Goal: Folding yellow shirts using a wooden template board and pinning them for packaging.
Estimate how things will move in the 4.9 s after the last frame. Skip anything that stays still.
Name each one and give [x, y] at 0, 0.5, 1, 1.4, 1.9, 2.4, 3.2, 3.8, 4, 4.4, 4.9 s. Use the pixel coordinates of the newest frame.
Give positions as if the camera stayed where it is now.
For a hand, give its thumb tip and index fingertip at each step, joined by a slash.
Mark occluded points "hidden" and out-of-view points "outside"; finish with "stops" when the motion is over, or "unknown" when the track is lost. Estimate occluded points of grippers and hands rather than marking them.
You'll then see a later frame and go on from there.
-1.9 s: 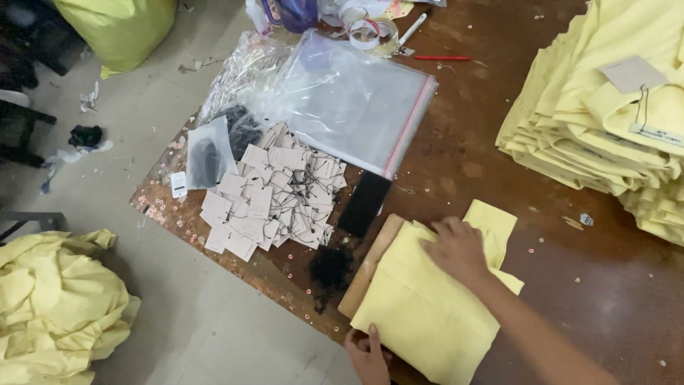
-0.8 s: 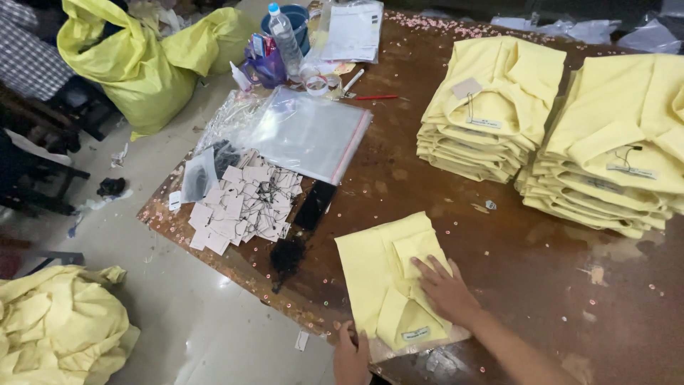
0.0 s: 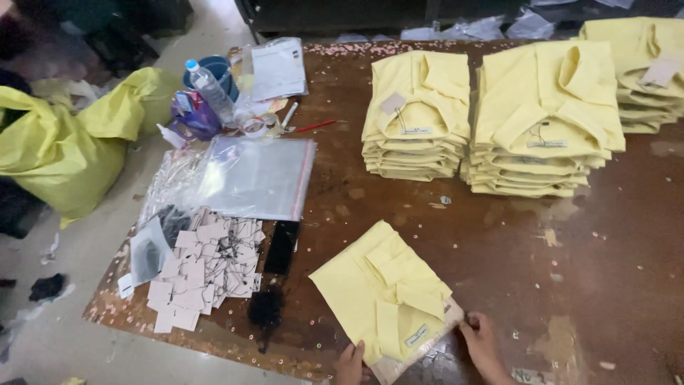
folded yellow polo shirt: [383, 291] [374, 277] [384, 282] [381, 279] [387, 285] [390, 294] stops
wooden template board: [423, 342] [419, 336] [491, 335] [560, 334] stops
left hand: [362, 344]/[367, 356] [346, 309]/[353, 327] [356, 319]/[347, 333] [356, 318]/[350, 338] [355, 326]/[348, 342] [404, 325]/[408, 305] [430, 326]/[433, 306] [417, 312]/[416, 292] [374, 297]/[361, 281] [345, 315]/[345, 316] [342, 304]/[345, 308]
right hand: [460, 325]/[464, 318] [425, 333]/[425, 332] unknown

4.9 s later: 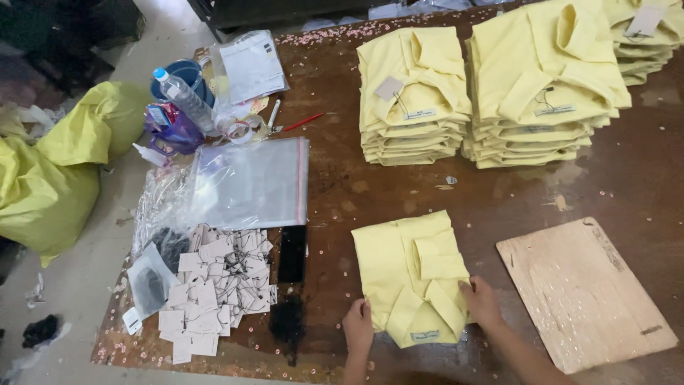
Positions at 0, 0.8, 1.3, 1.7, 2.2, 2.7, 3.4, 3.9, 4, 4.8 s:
folded yellow polo shirt: [411, 278] [389, 282] [385, 281] [383, 278] [388, 280] [388, 280] [388, 280] [388, 280] [388, 280] [398, 280]
paper hang tag with black string: hidden hidden [219, 237] [308, 285] [380, 327] [437, 355] [446, 347] [449, 353] [452, 353] [494, 353]
left hand: [367, 302]/[370, 306] [236, 257]/[233, 246] [229, 240]/[216, 228] [312, 278]/[323, 281] [384, 312]/[394, 310] [442, 336]/[448, 335] [461, 338]/[464, 336] [454, 342]/[455, 341] [457, 343]/[460, 339] [430, 338]/[426, 328]
right hand: [462, 281]/[465, 291] [427, 278]/[433, 291] [427, 276]/[433, 288] [433, 280]/[439, 280] [435, 331]/[433, 344] [449, 341]/[442, 334] [453, 351]/[447, 341] [458, 353]/[447, 327] [454, 349]/[443, 338] [494, 321]/[489, 323]

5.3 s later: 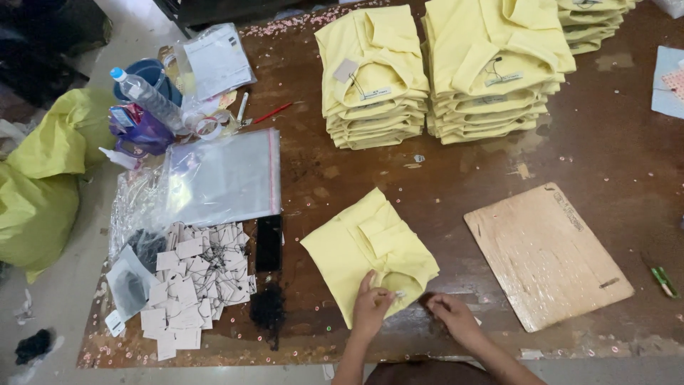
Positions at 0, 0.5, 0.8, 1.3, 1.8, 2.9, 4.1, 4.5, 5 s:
paper hang tag with black string: hidden hidden hidden [419, 340] hidden [423, 333] [415, 326] [426, 319] [437, 281]
left hand: [394, 292]/[395, 298] [392, 292]/[396, 298] [397, 298]/[401, 294] [387, 292]/[387, 294] [374, 285]/[377, 283] [408, 309]/[412, 294] [408, 303]/[409, 297] [388, 304]/[386, 293] [381, 304]/[377, 288]
right hand: [430, 304]/[428, 308] [402, 311]/[399, 318] [401, 303]/[394, 306] [407, 320]/[402, 316] [429, 323]/[418, 323] [415, 306]/[409, 306] [416, 299]/[417, 307] [428, 322]/[428, 317] [441, 288]/[446, 260]

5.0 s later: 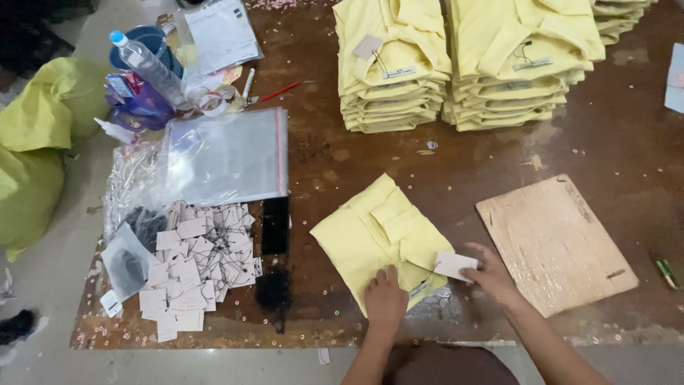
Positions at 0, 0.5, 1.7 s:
folded yellow polo shirt: [382, 244] [382, 241] [452, 226]
paper hang tag with black string: [455, 265] [411, 286] hidden
left hand: [394, 288]/[390, 271] [394, 286]/[394, 284] [454, 228]/[439, 203]
right hand: [460, 272]/[465, 245] [410, 279]/[408, 269] [478, 235]/[478, 233]

